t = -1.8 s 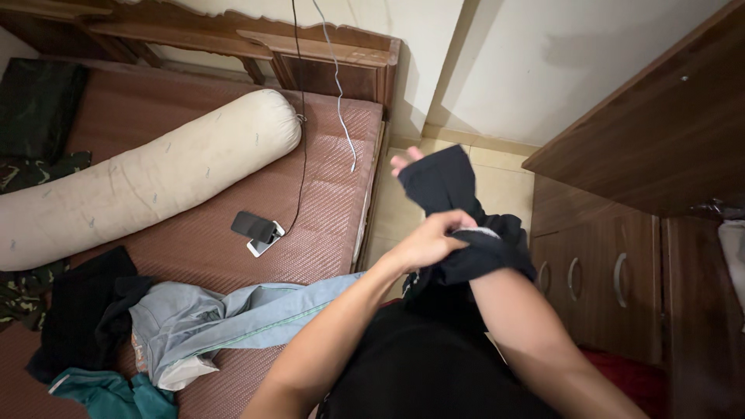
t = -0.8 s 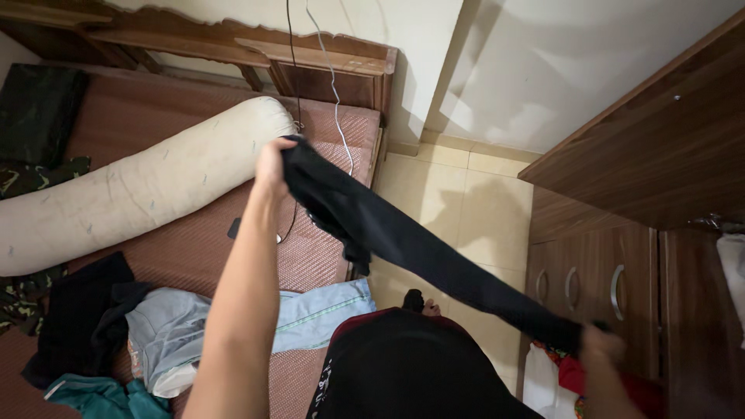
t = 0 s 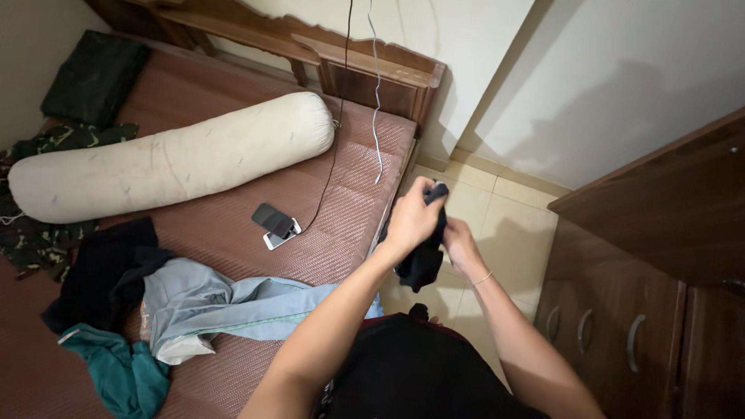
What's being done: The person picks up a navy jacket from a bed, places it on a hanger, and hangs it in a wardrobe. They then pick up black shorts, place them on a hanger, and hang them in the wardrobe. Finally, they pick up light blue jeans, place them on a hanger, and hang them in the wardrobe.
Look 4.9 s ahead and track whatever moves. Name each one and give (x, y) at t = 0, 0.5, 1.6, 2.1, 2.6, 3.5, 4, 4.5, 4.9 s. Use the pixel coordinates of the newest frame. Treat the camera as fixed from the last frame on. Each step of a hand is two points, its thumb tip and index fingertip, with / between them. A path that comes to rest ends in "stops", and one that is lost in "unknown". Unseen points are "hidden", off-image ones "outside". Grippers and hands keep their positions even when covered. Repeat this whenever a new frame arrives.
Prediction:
black trousers: (421, 250) (466, 259) (432, 199) (406, 194) (380, 209) (357, 232) (357, 245) (356, 254) (351, 251)
left hand: (442, 196)/(434, 188) (504, 273)/(524, 254) (425, 198)/(421, 173) (412, 174)/(408, 148) (395, 193)/(392, 174) (395, 193)/(392, 175) (395, 190)/(391, 173) (393, 190)/(390, 171) (381, 190)/(376, 173)
right hand: (439, 218)/(430, 218) (461, 206)/(448, 201) (408, 190)/(411, 177) (447, 202)/(453, 178) (385, 242)/(370, 223) (350, 246)/(360, 241) (368, 216)/(379, 199) (404, 261)/(372, 253) (373, 285)/(374, 285)

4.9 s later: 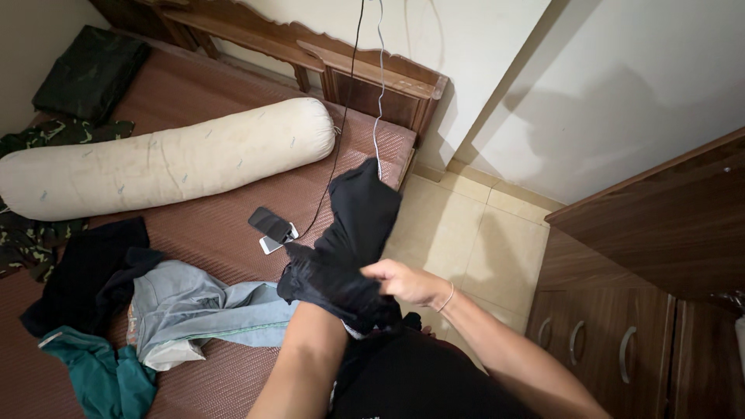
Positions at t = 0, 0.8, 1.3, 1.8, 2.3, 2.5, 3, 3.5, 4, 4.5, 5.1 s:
black trousers: (347, 256) (346, 235) (397, 222) (399, 211) (440, 230) (475, 223) (496, 193) (486, 193) (499, 199) (558, 224) (629, 305)
left hand: (378, 196)/(373, 179) (381, 194)/(376, 179) (417, 240)/(419, 224) (258, 189)/(255, 174) (260, 208)/(240, 210) (419, 181)/(432, 193) (510, 156)/(522, 138) (450, 121)/(456, 110) (420, 101)/(420, 93) (509, 130)/(529, 110) (667, 187)/(707, 159)
right hand: (369, 290)/(369, 290) (361, 271)/(366, 237) (451, 192)/(451, 189) (543, 207)/(530, 206) (558, 199)/(563, 195) (495, 201)/(509, 201) (571, 197)/(554, 198) (557, 216)/(556, 210) (589, 218)/(607, 215) (704, 265)/(726, 283) outside

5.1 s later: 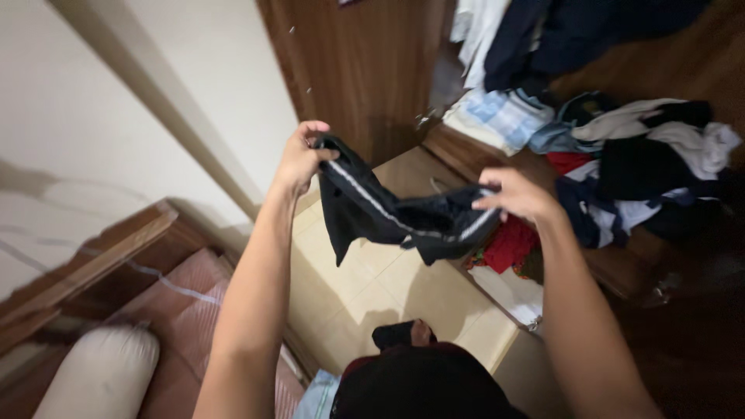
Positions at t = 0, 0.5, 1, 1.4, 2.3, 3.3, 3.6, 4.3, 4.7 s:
black trousers: (393, 215) (461, 224) (560, 209) (631, 175) (546, 70) (502, 156) (461, 171) (409, 179) (362, 183)
metal wire hanger: hidden hidden hidden hidden outside outside outside (581, 140) (455, 181)
left hand: (330, 156)/(324, 131) (380, 135)/(383, 125) (557, 77)/(560, 67) outside outside (569, 5)/outside (500, 35)/(503, 22) (421, 56)/(410, 51) (362, 66)/(351, 56)
right hand: (476, 204)/(483, 195) (581, 209)/(590, 232) (712, 180)/(679, 213) outside outside outside outside (603, 134)/(604, 132) (480, 162)/(476, 169)

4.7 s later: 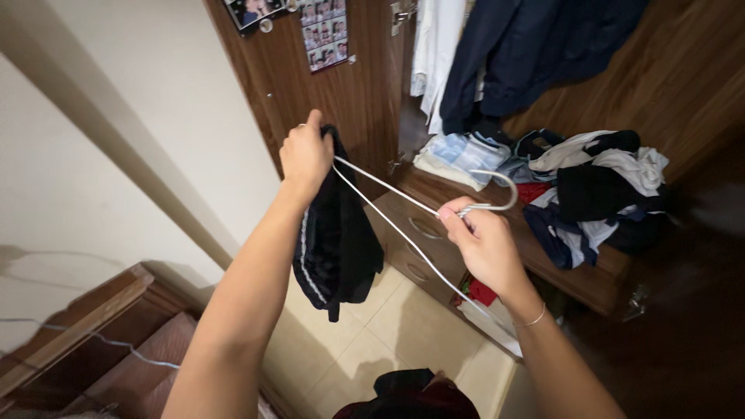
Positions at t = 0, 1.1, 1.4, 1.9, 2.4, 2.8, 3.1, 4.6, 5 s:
black trousers: (338, 239) (353, 224) (349, 228) (360, 221) (366, 234) (402, 224) (426, 226) outside outside
metal wire hanger: (425, 233) (389, 124) (367, 150) (337, 170) (367, 185) (403, 170) (426, 174) hidden outside
left hand: (331, 133)/(320, 125) (341, 130)/(351, 95) (314, 156)/(335, 119) (285, 175)/(318, 148) (327, 174)/(336, 155) (313, 174)/(313, 175) (335, 182)/(334, 177) outside outside/(740, 69)
right hand: (445, 214)/(442, 220) (431, 222)/(443, 207) (441, 203)/(468, 181) (457, 175)/(467, 184) (446, 189)/(454, 177) (499, 171)/(492, 154) (525, 182)/(522, 165) outside outside

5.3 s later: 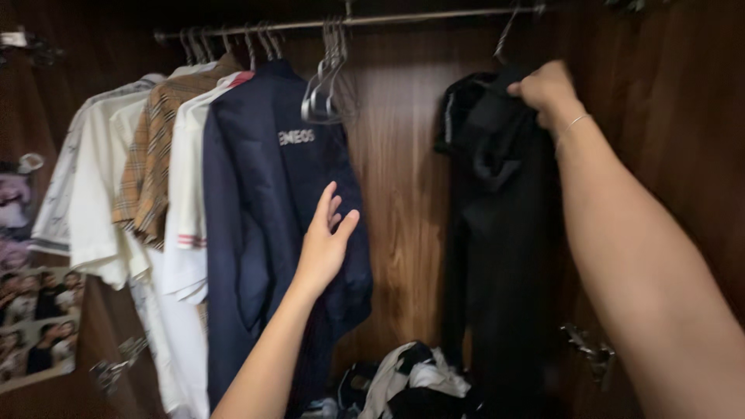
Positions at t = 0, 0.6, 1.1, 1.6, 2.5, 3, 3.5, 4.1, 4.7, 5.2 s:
left hand: (355, 212)/(331, 183) (238, 250)/(221, 221) outside outside outside unknown
right hand: (513, 86)/(524, 81) (484, 63)/(489, 49) outside outside outside outside unknown

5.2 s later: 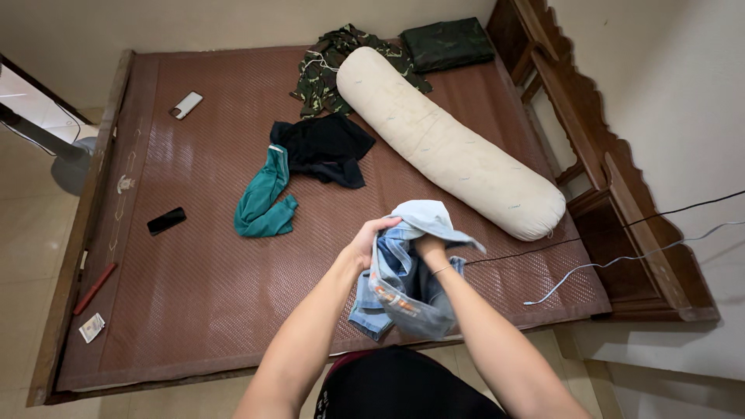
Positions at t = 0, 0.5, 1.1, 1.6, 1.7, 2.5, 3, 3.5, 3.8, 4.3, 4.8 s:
light blue jeans: (405, 270) (408, 271) (419, 279) (389, 274) (382, 274) (393, 277) (405, 280) (419, 288) (414, 292) (401, 280) (370, 266)
left hand: (398, 216)/(408, 222) (414, 224)/(424, 231) (435, 232)/(445, 240) (361, 221)/(350, 231) (343, 224)/(332, 235) (384, 255)/(372, 231) (397, 242)/(393, 227) (418, 257)/(420, 242) (410, 255)/(403, 245) (373, 244)/(357, 236) (344, 223)/(347, 220)
right hand: (412, 226)/(413, 220) (423, 230)/(412, 230) (418, 233)/(407, 234) (397, 249)/(389, 250) (390, 258)/(383, 259) (394, 272)/(394, 265) (421, 252)/(416, 238) (417, 255)/(410, 247) (402, 266)/(395, 263) (402, 259)/(396, 259) (402, 281)/(398, 279)

